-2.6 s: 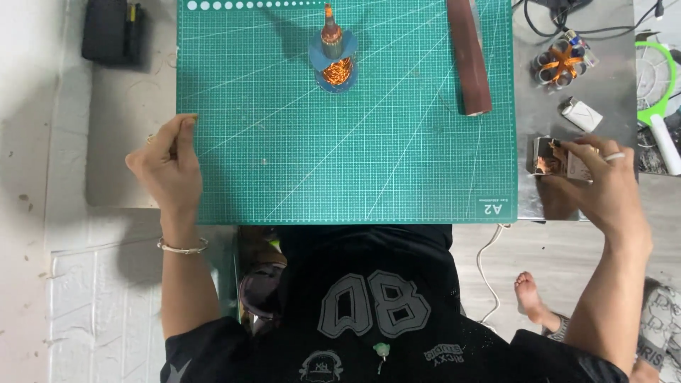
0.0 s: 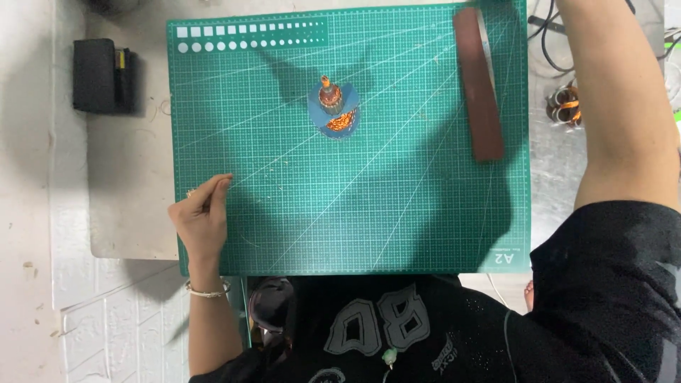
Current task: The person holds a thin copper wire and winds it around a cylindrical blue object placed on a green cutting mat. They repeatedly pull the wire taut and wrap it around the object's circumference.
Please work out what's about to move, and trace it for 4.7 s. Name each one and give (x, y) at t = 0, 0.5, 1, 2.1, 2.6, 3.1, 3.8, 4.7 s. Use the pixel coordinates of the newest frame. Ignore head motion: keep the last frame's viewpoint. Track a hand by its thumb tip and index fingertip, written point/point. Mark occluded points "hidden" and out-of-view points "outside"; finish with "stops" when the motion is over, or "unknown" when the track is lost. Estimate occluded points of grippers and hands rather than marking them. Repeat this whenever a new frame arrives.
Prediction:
thin copper wire: hidden hidden hidden (261, 201) (331, 225) (331, 229) (323, 197) (345, 150)
left hand: (224, 179)/(230, 178) (226, 185)/(231, 182) (275, 219)/(277, 208) (245, 212)/(249, 196) (307, 238)/(310, 227) (310, 234)/(313, 230) (230, 223)/(235, 209) (175, 183)/(185, 169)

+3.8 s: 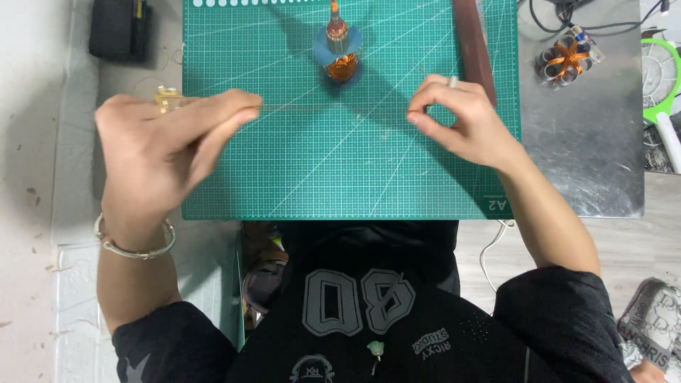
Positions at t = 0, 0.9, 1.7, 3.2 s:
thin copper wire: (332, 111) (353, 74) (311, 94) (293, 84)
left hand: (249, 111)/(253, 102) (196, 84)/(204, 80) (167, 68)/(178, 71) (136, 57)/(151, 60)
right hand: (408, 117)/(411, 118) (430, 113)/(430, 109) (432, 115)/(438, 122) (434, 116)/(439, 117)

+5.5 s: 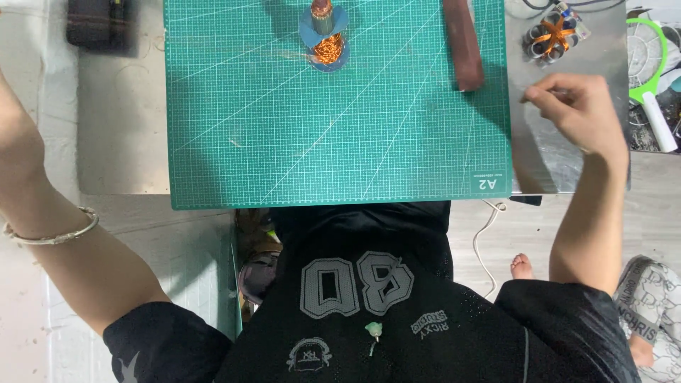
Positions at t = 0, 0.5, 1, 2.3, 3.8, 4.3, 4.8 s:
thin copper wire: (293, 56) (363, 55) (322, 112) (288, 60) (274, 11) (292, 5) outside
right hand: (526, 92)/(526, 101) (555, 77)/(549, 72) (399, 206)/(325, 92) (425, 67)/(419, 82) unknown

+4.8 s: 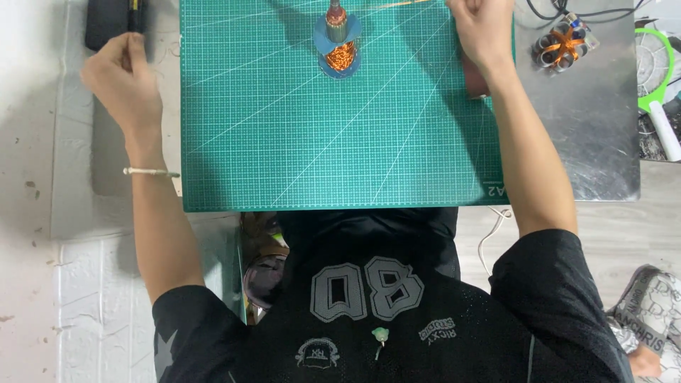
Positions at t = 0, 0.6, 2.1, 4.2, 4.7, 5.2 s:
thin copper wire: (367, 7) (306, 44) (359, 166) (383, 183) (384, 177) (383, 174)
blue cylindrical armature with copper windings: (338, 44) (338, 44) (338, 44) hidden hidden (304, 49)
left hand: (132, 33)/(139, 70) (263, 160)/(268, 178) (363, 198)/(377, 198) (387, 201)/(397, 215) stops

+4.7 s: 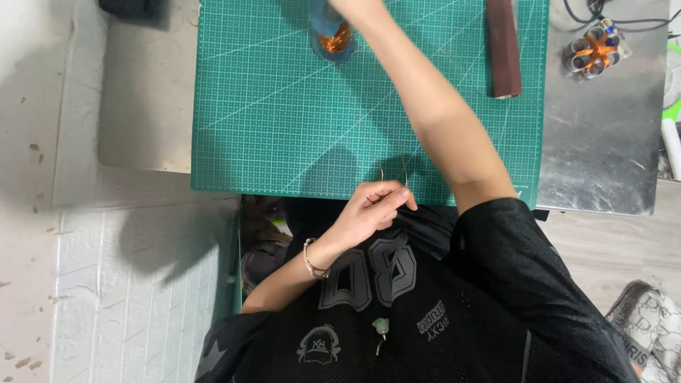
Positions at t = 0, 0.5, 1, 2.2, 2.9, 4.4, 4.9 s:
thin copper wire: (404, 168) (403, 165) (394, 169) (432, 134) (428, 124) (430, 152) (422, 146)
left hand: (407, 192)/(415, 208) (406, 190)/(417, 204) (421, 188)/(431, 198) (426, 163)/(446, 173) (420, 137)/(445, 139) (407, 148)/(421, 148) (334, 85)/(348, 82)

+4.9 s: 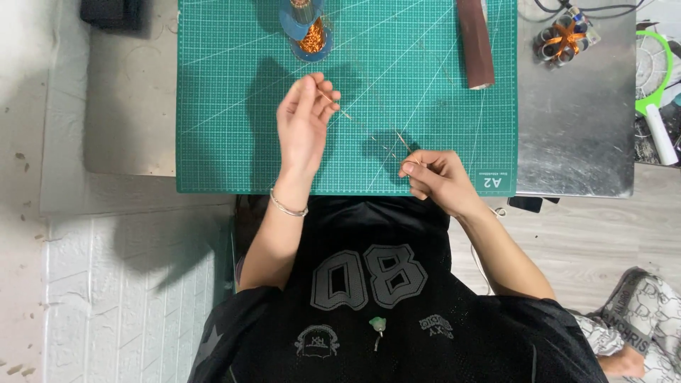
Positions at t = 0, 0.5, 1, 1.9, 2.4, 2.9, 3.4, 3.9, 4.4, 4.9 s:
thin copper wire: (399, 137) (410, 139) (410, 139) (415, 121) (415, 129) (415, 130) (412, 128) (409, 131) (411, 136) (406, 130)
left hand: (309, 81)/(323, 78) (322, 74)/(337, 73) (398, 145)/(405, 140) (421, 154)/(424, 150) (423, 154)/(426, 148) (428, 158)/(431, 152) stops
right hand: (405, 166)/(402, 176) (412, 164)/(411, 174) (414, 165)/(414, 178) (440, 153)/(422, 149) (441, 164)/(433, 170) (443, 167)/(433, 169) (437, 167)/(431, 171) (442, 169)/(437, 173) (449, 176)/(443, 179) (445, 172)/(441, 178)

